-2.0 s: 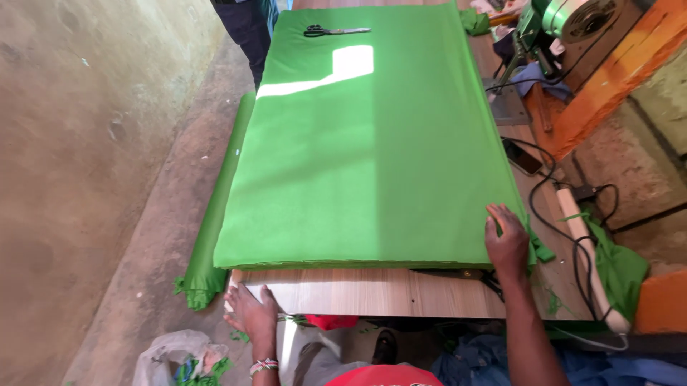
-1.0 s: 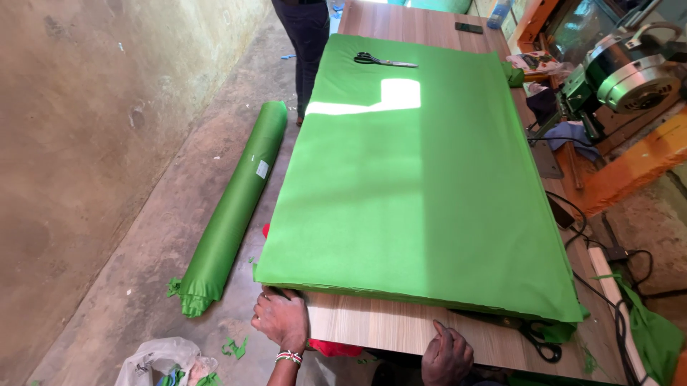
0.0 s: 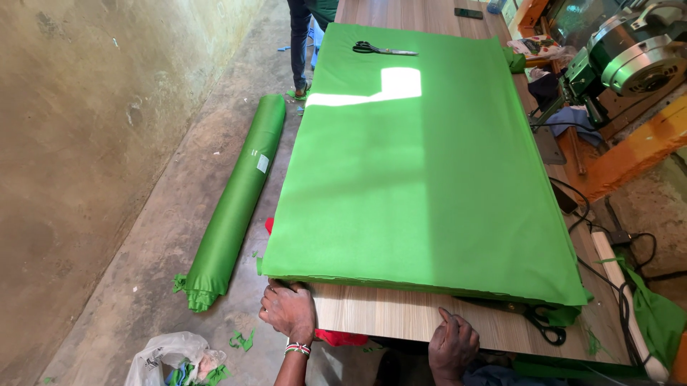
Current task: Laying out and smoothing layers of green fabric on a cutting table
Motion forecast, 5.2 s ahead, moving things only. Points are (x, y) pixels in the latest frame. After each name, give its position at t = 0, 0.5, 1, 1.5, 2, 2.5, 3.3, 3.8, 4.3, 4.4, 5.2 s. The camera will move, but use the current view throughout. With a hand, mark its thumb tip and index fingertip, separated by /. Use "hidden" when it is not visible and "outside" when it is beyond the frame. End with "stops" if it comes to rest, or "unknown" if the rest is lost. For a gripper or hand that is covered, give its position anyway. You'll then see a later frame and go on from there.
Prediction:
left hand: (290, 287)/(273, 284) (290, 286)/(275, 286) (291, 287)/(274, 286) (290, 289)/(275, 289) (290, 293)/(269, 285) (286, 303)/(266, 288) (299, 325)/(277, 296) (304, 319)/(287, 292) (319, 316)/(296, 291) (319, 316)/(296, 294) (319, 310)/(297, 287)
right hand: (448, 323)/(441, 310) (447, 324)/(441, 310) (445, 325)/(442, 317) (444, 326)/(443, 315) (415, 328)/(418, 317) (356, 343)/(362, 330) (338, 344)/(356, 321) (326, 334)/(341, 311) (342, 331)/(354, 310) (349, 327)/(362, 307) (358, 322)/(367, 306)

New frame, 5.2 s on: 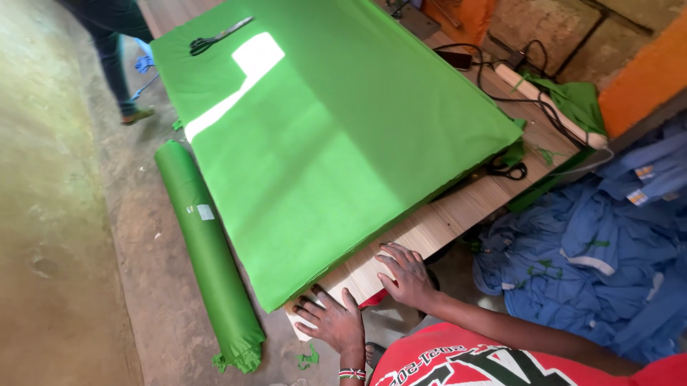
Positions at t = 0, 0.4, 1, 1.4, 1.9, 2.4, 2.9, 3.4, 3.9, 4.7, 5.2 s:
loose green fabric sheet: (104, 179) (104, 179) (104, 179) (104, 179) (104, 179) (104, 179) (104, 179) (104, 179) (168, 223) (136, 275) (93, 357)
left hand: (345, 291)/(313, 289) (340, 295)/(317, 289) (341, 297)/(317, 287) (339, 298)/(320, 290) (339, 298)/(320, 291) (342, 300)/(322, 291) (345, 310)/(324, 294) (309, 321)/(301, 309) (267, 365)/(279, 348) (242, 357)/(255, 358) outside
right hand: (380, 275)/(377, 258) (381, 276)/(379, 260) (382, 276)/(378, 259) (382, 277)/(378, 259) (382, 276)/(378, 259) (382, 276)/(378, 260) (383, 274)/(381, 260) (371, 161)/(367, 146) (238, 336)/(218, 339) (222, 320)/(223, 300) (253, 312)/(252, 306)

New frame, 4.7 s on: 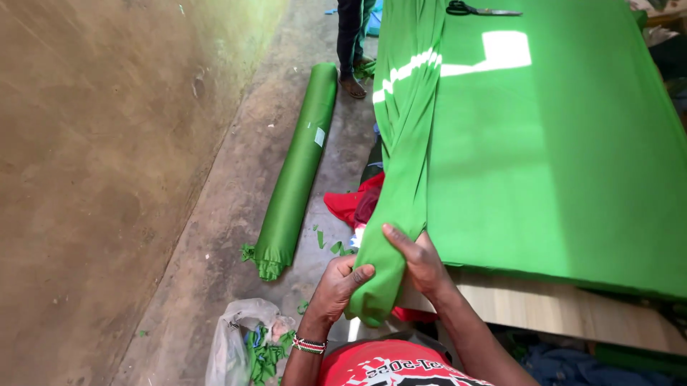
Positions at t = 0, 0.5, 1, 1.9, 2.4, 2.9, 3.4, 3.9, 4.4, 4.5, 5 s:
loose green fabric sheet: (406, 139) (336, 173) (302, 193) (193, 199) (268, 166) (272, 149) (306, 134) (300, 132) (335, 126) (333, 126) (325, 122)
left hand: (372, 267)/(371, 276) (338, 301)/(344, 291) (274, 253)/(281, 237) outside (143, 232)/(143, 228) (323, 215)/(321, 201) (296, 204)/(299, 211) (276, 205)/(272, 211) (343, 185)/(337, 189) (340, 177)/(334, 178) (339, 187)/(342, 179)
right hand: (385, 226)/(383, 211) (393, 240)/(389, 234) (345, 248)/(341, 240) (358, 281)/(357, 268) (347, 260)/(342, 262) (315, 243)/(322, 249) (343, 218)/(326, 217) (349, 208)/(348, 198) (365, 200)/(362, 199) (384, 198)/(385, 200) (342, 218)/(349, 221)

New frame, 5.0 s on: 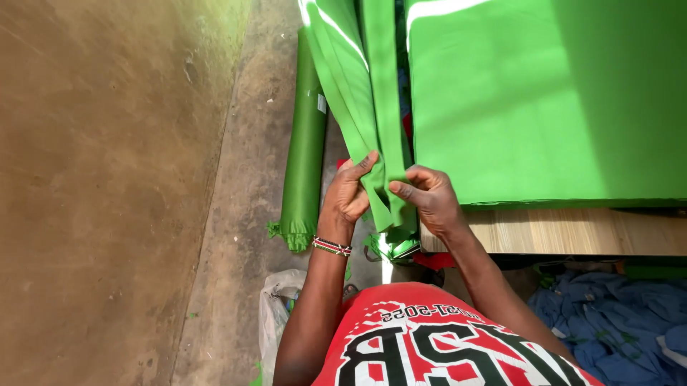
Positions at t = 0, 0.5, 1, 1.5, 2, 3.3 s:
loose green fabric sheet: (363, 91) (362, 104) (361, 97) (363, 97) (364, 118) (374, 124)
left hand: (381, 156)/(380, 147) (388, 151)/(382, 147) (381, 168)/(377, 177) (379, 181)/(384, 182) (381, 192)/(386, 191) (361, 216)/(370, 221)
right hand: (390, 185)/(398, 187) (407, 180)/(414, 181) (388, 185)/(390, 179) (388, 193)/(390, 188) (389, 205)/(387, 199) (364, 231)/(372, 241)

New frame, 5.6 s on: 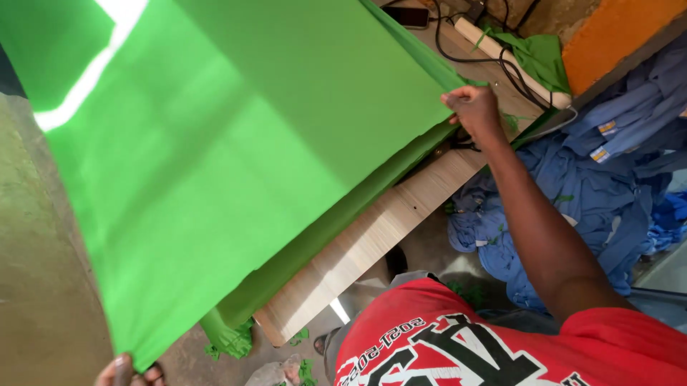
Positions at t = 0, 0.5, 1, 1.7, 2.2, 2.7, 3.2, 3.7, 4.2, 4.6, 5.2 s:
loose green fabric sheet: (220, 123) (267, 111) (279, 126) (281, 149) (307, 162) (301, 152) (283, 145) (295, 120) (288, 111) (284, 104) (261, 111)
left hand: (132, 352)/(136, 349) (224, 314)/(226, 315) (232, 312)/(230, 317) (235, 311)/(235, 318) (234, 311)/(221, 317) (234, 271)/(204, 281) (241, 264)/(211, 284) (242, 268)/(222, 275) (239, 272)/(221, 277) (236, 272)/(209, 289) (232, 271)/(206, 286)
right hand: (443, 93)/(447, 98) (466, 87)/(472, 87) (470, 94)/(475, 93) (477, 98)/(485, 97) (480, 95)/(485, 93) (484, 97)/(490, 90) (414, 89)/(423, 57) (408, 113)/(409, 87) (406, 116)/(408, 91) stops

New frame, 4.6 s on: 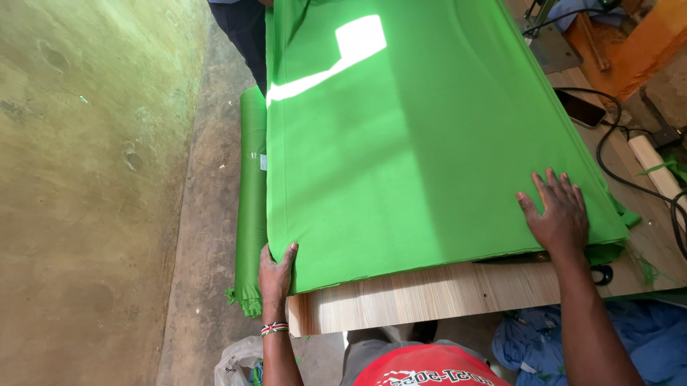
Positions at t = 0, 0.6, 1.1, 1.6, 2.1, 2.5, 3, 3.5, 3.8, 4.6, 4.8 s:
loose green fabric sheet: (413, 129) (391, 125) (387, 126) (404, 120) (412, 111) (415, 106) (410, 106) (403, 118) (403, 120) stops
left hand: (294, 244)/(265, 244) (292, 242)/(264, 241) (289, 243)/(265, 238) (298, 236)/(254, 230) (315, 212)/(282, 212) (315, 215)/(283, 215) (313, 212)/(281, 213) (310, 213)/(278, 215) (310, 214)/(278, 216) (292, 218)/(269, 231) (292, 218)/(269, 231)
right hand: (520, 198)/(535, 175) (519, 193)/(534, 172) (518, 195)/(532, 174) (531, 162)/(540, 145) (454, 81)/(465, 57) (517, 67)/(536, 41) (516, 174)/(521, 157) stops

